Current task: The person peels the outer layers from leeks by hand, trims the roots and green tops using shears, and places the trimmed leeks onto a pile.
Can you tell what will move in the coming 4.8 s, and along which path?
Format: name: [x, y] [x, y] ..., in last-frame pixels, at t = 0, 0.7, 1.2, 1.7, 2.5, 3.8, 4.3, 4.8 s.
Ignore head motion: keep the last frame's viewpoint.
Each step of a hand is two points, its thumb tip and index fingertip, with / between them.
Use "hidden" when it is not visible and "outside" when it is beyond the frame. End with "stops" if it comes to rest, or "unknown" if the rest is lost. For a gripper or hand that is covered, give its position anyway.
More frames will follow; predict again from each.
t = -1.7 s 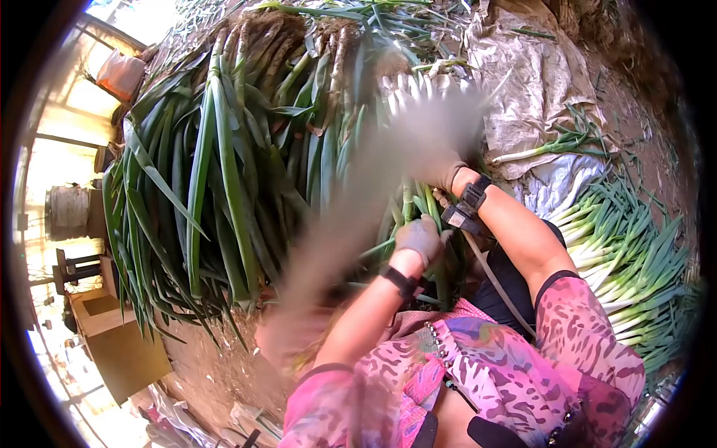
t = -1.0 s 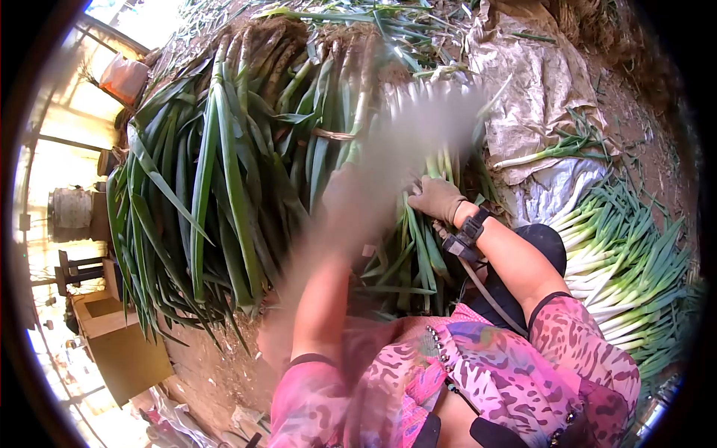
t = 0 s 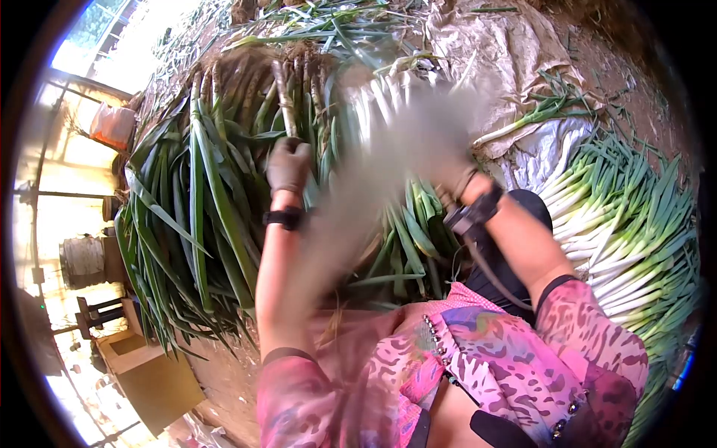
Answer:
large bunch of leeks: [406, 185] [406, 185] [396, 174] [368, 162] [338, 144] [319, 175] [293, 182] [314, 194]
leek with dirty stalk: [291, 129] [353, 112] [317, 116] [273, 182] hidden hidden hidden hidden
left hand: [304, 146]/[301, 143] [359, 125]/[358, 131] [317, 131]/[324, 137] [331, 191]/[323, 167] [253, 195]/[272, 169] [249, 186]/[248, 176] [219, 203]/[225, 182] [281, 328]/[306, 211]
right hand: [407, 160]/[413, 138] [460, 130]/[466, 124] [375, 110]/[395, 106] [362, 137]/[360, 135] [266, 166]/[265, 154] [280, 250]/[271, 231] [410, 317]/[412, 311] [309, 135]/[245, 90]

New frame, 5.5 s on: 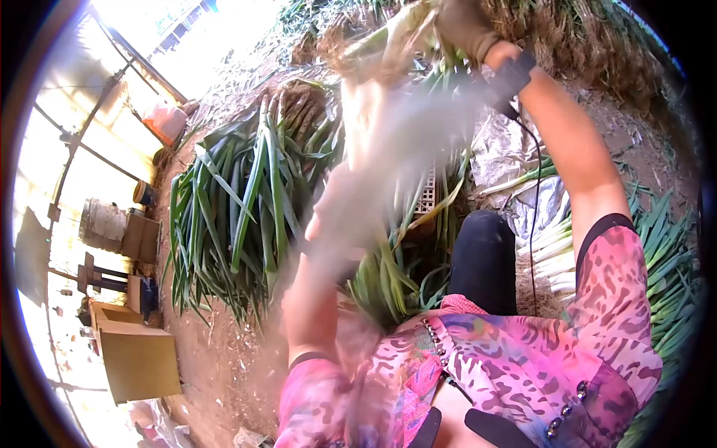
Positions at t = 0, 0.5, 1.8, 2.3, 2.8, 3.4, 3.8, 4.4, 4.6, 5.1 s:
large bunch of leeks: [367, 190] [367, 188] [363, 202] [387, 201] [390, 201] [409, 188] [396, 194] [352, 193] [326, 199] [169, 145]
handful of leek peelings: [409, 34] hidden [417, 53] [414, 50] [410, 47] [408, 108] [396, 66] [407, 74] [411, 78] [423, 239]
left hand: [383, 184]/[382, 177] [378, 171]/[376, 167] [384, 202]/[380, 189] [406, 195]/[385, 184] [406, 194]/[389, 187] [423, 187]/[406, 179] [414, 188]/[399, 180] [351, 186]/[358, 175] [314, 169]/[323, 160] [95, 110]/[97, 92]
right hand: [407, 64]/[400, 43] [380, 126]/[367, 110] [410, 58]/[398, 47] [386, 126]/[386, 115] [407, 58]/[408, 64] [415, 106]/[416, 94] [406, 60]/[406, 58] [369, 138]/[353, 134] [387, 86]/[381, 75] [391, 207]/[379, 200]

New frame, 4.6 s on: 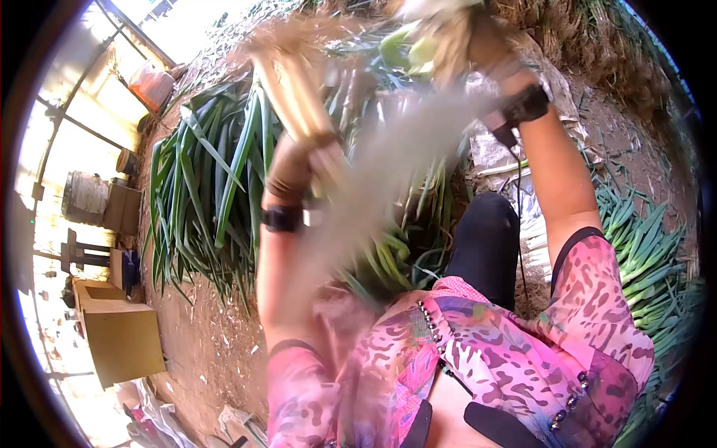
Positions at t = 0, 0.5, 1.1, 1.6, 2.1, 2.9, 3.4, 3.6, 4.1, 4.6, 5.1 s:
large bunch of leeks: [330, 168] [161, 95] [316, 86] [537, 64] [616, 341] [608, 333] [604, 277] stops
pair of leeks: hidden hidden hidden hidden hidden hidden hidden hidden [438, 193] [398, 168] [374, 163]
handful of leek peelings: [437, 45] [434, 219] hidden hidden hidden hidden hidden hidden hidden hidden hidden
right hand: [409, 50]/[403, 37] [402, 182]/[389, 173] [452, 32]/[439, 15] unknown

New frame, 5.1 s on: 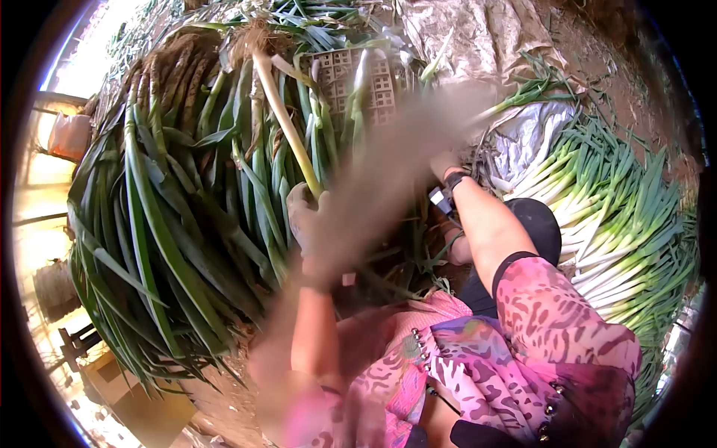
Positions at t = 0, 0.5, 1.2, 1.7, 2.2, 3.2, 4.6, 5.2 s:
pair of leeks: [314, 188] [323, 178] [322, 224] [380, 275] [355, 304] [235, 311] [687, 313] [626, 333]
left hand: [319, 190]/[308, 184] [332, 179]/[339, 183] [369, 222]/[352, 196] [403, 283]/[391, 267] [386, 338]/[393, 310] [266, 303]/[262, 294] [418, 264]/[409, 246] [413, 306]/[412, 300]
right hand: [416, 155]/[422, 156] [407, 169]/[416, 166] [362, 292]/[354, 265] [425, 83]/outside [383, 53]/[384, 52] [437, 18]/[433, 10] [675, 319]/[678, 321] [619, 330]/[624, 339]

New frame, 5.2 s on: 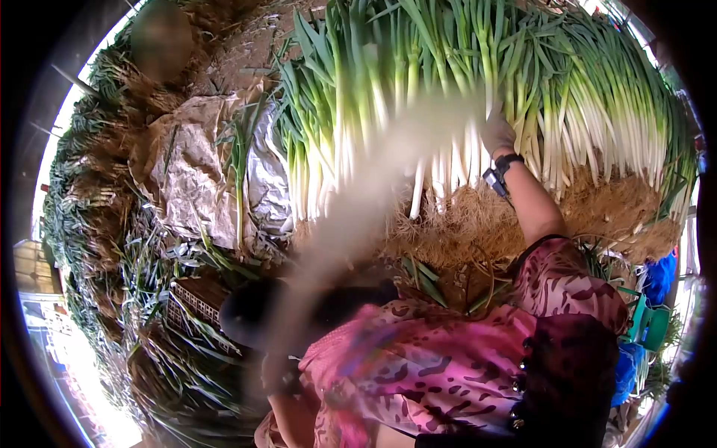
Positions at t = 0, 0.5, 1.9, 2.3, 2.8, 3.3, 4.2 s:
air nozzle with hose: hidden hidden [182, 379] [171, 354] [176, 362] [196, 353] [207, 352]
leek with bent leaf: hidden hidden [152, 440] [140, 429] [156, 417] [191, 389] [191, 389]
left hand: [296, 373]/[295, 370] [301, 365]/[298, 358] [198, 381]/[202, 377] [157, 406]/[151, 416] [173, 416]/[169, 419] [177, 405]/[180, 413] [179, 382]/[173, 388]
right hand: [480, 108]/[502, 94] [370, 194]/[370, 182] [181, 386]/[184, 383] [181, 360]/[185, 360] [187, 369]/[190, 366] [207, 360]/[210, 353] [222, 356]/[199, 347]

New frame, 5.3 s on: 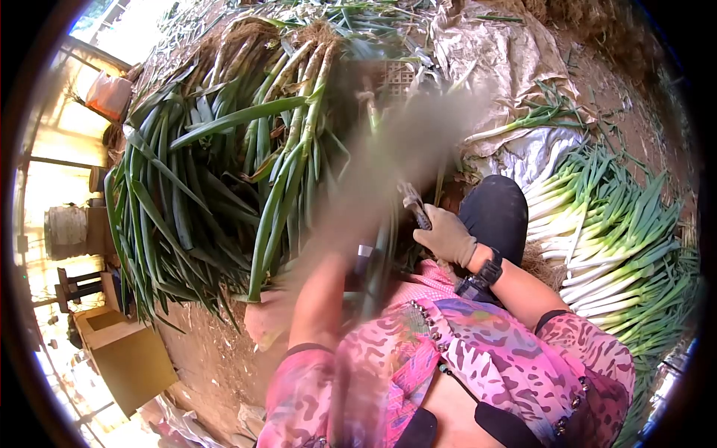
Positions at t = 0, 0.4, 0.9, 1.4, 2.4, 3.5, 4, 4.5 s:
air nozzle with hose: [414, 205] [413, 183] [418, 187] [411, 175] [412, 199] [417, 162] [403, 164] [409, 197]
leek with bent leaf: [308, 134] [308, 134] [308, 134] [308, 134] [308, 134] [308, 134] [306, 138] [357, 149]
left hand: [379, 190]/[380, 197] [366, 182]/[370, 197] [360, 185]/[381, 195] [368, 181]/[390, 187] [363, 178]/[389, 185] [373, 177]/[392, 183] [322, 150]/[299, 144] [384, 184]/[380, 184]
right hand: [417, 231]/[426, 221] [391, 165]/[397, 161] [399, 171]/[403, 169] [406, 187]/[413, 180] [420, 225]/[431, 219] [390, 137]/[398, 137] [401, 178]/[416, 178] [409, 210]/[417, 208]

